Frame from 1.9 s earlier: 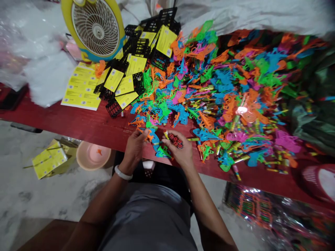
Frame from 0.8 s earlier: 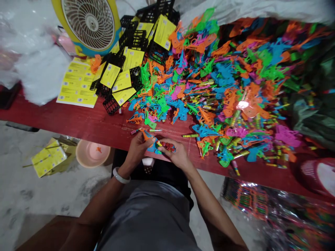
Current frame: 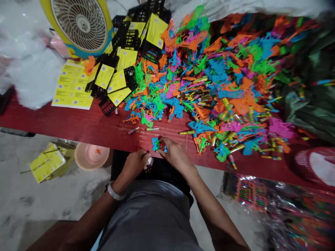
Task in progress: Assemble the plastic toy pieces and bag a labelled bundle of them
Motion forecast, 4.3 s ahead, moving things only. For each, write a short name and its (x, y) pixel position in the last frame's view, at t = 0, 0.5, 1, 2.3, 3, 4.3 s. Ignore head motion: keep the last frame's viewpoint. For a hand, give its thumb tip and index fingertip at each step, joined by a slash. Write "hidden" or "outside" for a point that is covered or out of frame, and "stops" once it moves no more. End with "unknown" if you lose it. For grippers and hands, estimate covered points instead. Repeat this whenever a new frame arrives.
green and blue toy gun: (157, 144) (153, 145) (152, 142) (152, 142) hidden (173, 141)
pink and green toy gun: hidden hidden hidden hidden (148, 123) (147, 134)
bunch of small toy darts: (163, 146) (168, 147) (169, 146) (167, 147) (157, 132) (164, 139)
left hand: (151, 154)/(150, 159) (155, 145)/(155, 147) (150, 138)/(151, 138) (157, 138)/(154, 141) (137, 133)/(139, 131) (150, 137)/(149, 134)
right hand: (157, 150)/(158, 141) (158, 143)/(160, 144) (158, 140)/(160, 144) (160, 145)/(160, 143) (152, 131)/(152, 128) (154, 135)/(156, 140)

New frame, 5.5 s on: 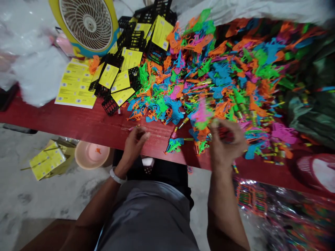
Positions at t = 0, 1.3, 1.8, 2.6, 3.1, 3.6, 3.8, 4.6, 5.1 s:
blue and orange toy gun: hidden (146, 128) (143, 140) (147, 142) hidden hidden hidden hidden hidden
blue and orange toy gun: hidden hidden hidden hidden hidden (171, 124) (163, 139) (152, 139) (152, 139)
bunch of small toy darts: (225, 134) (162, 134) (161, 139) (162, 145) (195, 122) (186, 135) (181, 142) (172, 142) (171, 143)
left hand: (147, 133)/(145, 130) (140, 135)/(136, 130) (148, 136)/(146, 138) (156, 138)/(151, 140) (154, 124)/(155, 116) (160, 137)/(161, 140) (158, 130)/(165, 139) (159, 136)/(156, 136) (157, 135)/(155, 135)
right hand: (212, 125)/(213, 120) (153, 129)/(155, 135) (152, 138)/(155, 137) (155, 144)/(155, 143) (188, 116)/(192, 109) (178, 123)/(179, 125) (169, 137)/(168, 136) (161, 140)/(163, 140) (159, 142)/(160, 141)

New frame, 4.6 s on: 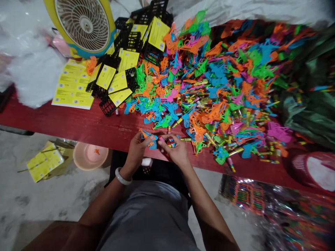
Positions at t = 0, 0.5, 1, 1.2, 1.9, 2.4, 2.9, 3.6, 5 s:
blue and orange toy gun: (150, 139) (149, 140) (157, 139) (226, 99) hidden hidden hidden hidden hidden
bunch of small toy darts: (169, 142) (168, 143) (173, 147) (236, 131) (163, 141) (165, 141) (164, 142) (158, 145) hidden
left hand: (156, 137)/(153, 136) (155, 135)/(152, 135) (164, 133)/(160, 135) (163, 125)/(156, 125) (149, 137)/(147, 133) (150, 136)/(148, 137) (152, 137)/(149, 138) (151, 139)/(148, 140) (148, 128)/(151, 118)
right hand: (158, 140)/(161, 140) (156, 143)/(158, 141) (166, 143)/(166, 141) (217, 123)/(225, 114) (152, 137)/(155, 135) (156, 141)/(157, 140) (155, 142)/(157, 139) (152, 146)/(152, 145) (167, 117)/(167, 111)

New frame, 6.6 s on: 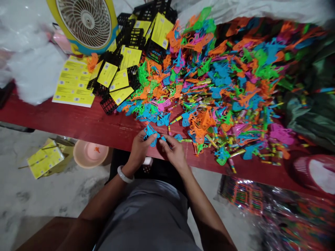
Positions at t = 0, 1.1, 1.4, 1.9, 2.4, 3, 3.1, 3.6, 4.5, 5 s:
blue toy gun: hidden (158, 127) (153, 137) (146, 138) (150, 140) (151, 138) (151, 139) (150, 138) hidden hidden
blue toy gun with green trigger: hidden hidden hidden hidden hidden hidden hidden hidden (147, 118) (151, 135)
left hand: (157, 135)/(156, 137) (157, 138)/(159, 136) (154, 141)/(151, 135) (148, 137)/(146, 137) (156, 137)/(153, 140) (155, 136)/(153, 138) (155, 136)/(152, 138) (154, 135)/(151, 137) (138, 121)/(140, 119) (149, 130)/(148, 130)
right hand: (159, 140)/(156, 136) (169, 134)/(167, 128) (175, 128)/(173, 123) (165, 138)/(165, 134) (160, 141)/(158, 139) (159, 142)/(160, 139) (159, 142)/(159, 139) (158, 144)/(155, 142) (157, 121)/(153, 121) (157, 131)/(160, 138)

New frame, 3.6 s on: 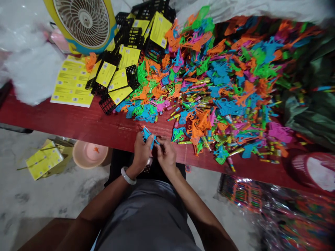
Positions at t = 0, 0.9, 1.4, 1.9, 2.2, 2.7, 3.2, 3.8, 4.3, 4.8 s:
blue toy gun with green trigger: hidden (147, 118) (151, 135) (149, 140) (149, 141) (149, 141) (155, 140) hidden hidden hidden
blue toy gun with green trigger: hidden hidden (129, 122) (129, 122) (129, 122) (129, 122) (129, 122) (136, 125) (136, 130) (144, 132)
left hand: (154, 135)/(151, 137) (138, 121)/(140, 119) (149, 130)/(148, 130) (152, 136)/(150, 136) (154, 137)/(151, 137) (156, 137)/(152, 138) (159, 136)/(155, 139) (135, 126)/(134, 122) (138, 127)/(136, 128) (147, 131)/(147, 129)
right hand: (158, 144)/(155, 142) (156, 121)/(153, 121) (157, 131)/(160, 138) (157, 137)/(154, 137) (157, 138)/(154, 136) (159, 138)/(153, 137) (168, 140)/(162, 139) (173, 106)/(173, 107) (168, 109)/(166, 103) unknown

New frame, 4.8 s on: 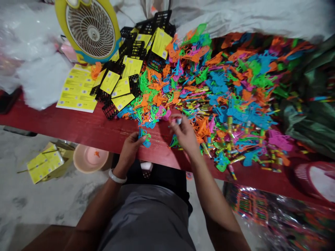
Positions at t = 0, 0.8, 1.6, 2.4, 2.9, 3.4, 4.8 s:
blue toy gun with green trigger: (144, 137) (146, 139) (148, 142) (234, 109) hidden hidden hidden
pink and green toy gun: hidden hidden hidden hidden (148, 120) (150, 139) (151, 138)
left hand: (148, 136)/(147, 134) (148, 135)/(150, 136) (153, 138)/(150, 139) (158, 121)/(152, 113) (150, 126)/(147, 117) (157, 138)/(155, 140) (157, 138)/(156, 139)

